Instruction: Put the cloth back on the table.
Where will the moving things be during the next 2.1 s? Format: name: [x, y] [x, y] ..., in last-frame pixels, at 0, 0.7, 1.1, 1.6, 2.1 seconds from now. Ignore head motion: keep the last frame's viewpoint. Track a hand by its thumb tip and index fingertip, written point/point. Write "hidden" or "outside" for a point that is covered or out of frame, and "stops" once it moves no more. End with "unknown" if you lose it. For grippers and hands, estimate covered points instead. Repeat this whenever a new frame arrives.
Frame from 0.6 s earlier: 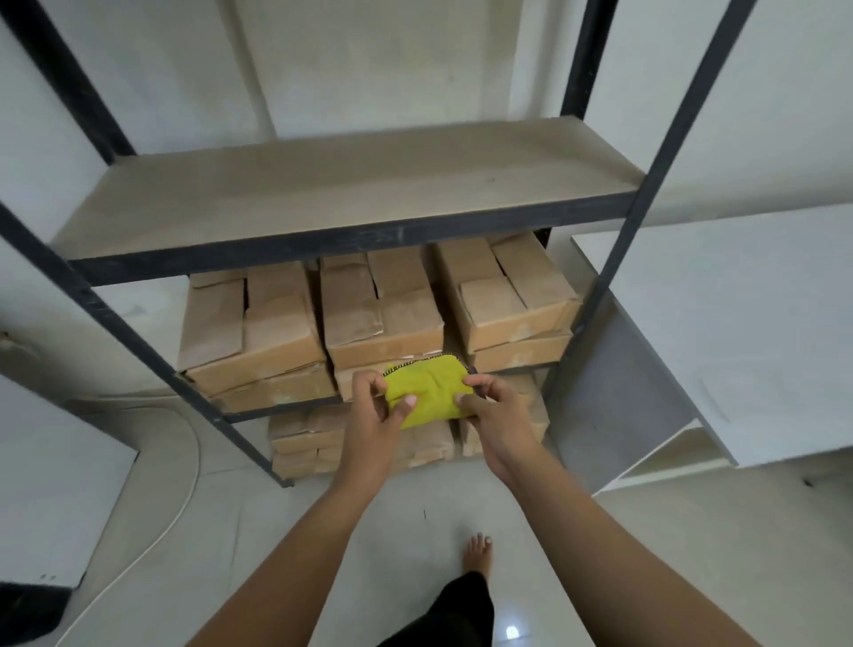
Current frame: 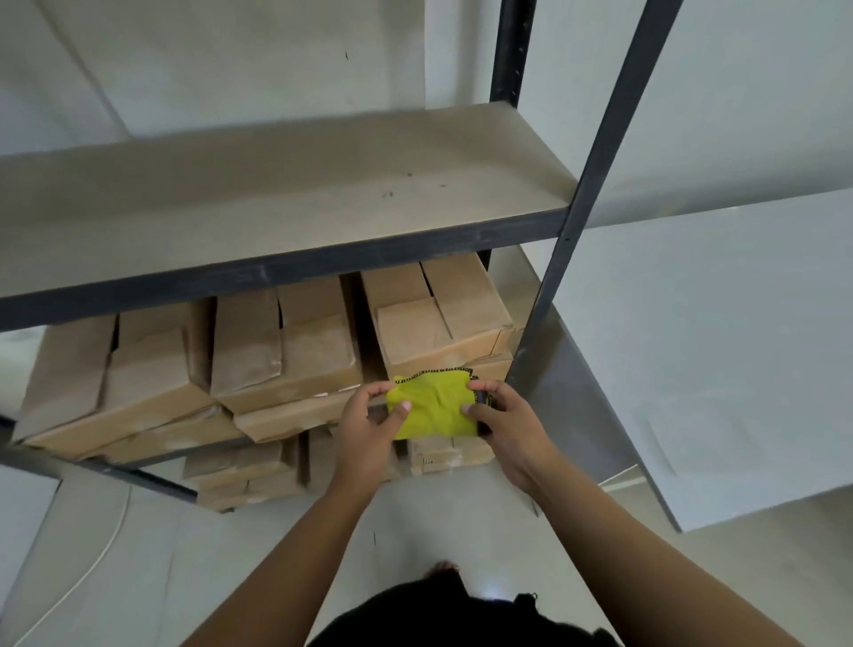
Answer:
folded yellow cloth: [435, 403] [618, 456] [725, 429] [714, 441] [691, 446]
left hand: [408, 402]/[397, 388] [604, 483]/[573, 452] [716, 449]/[697, 414] [702, 455]/[685, 423] [689, 467]/[668, 427]
right hand: [460, 410]/[462, 390] [646, 453]/[636, 431] [751, 433]/[744, 410] [734, 452]/[721, 433] [717, 454]/[694, 429]

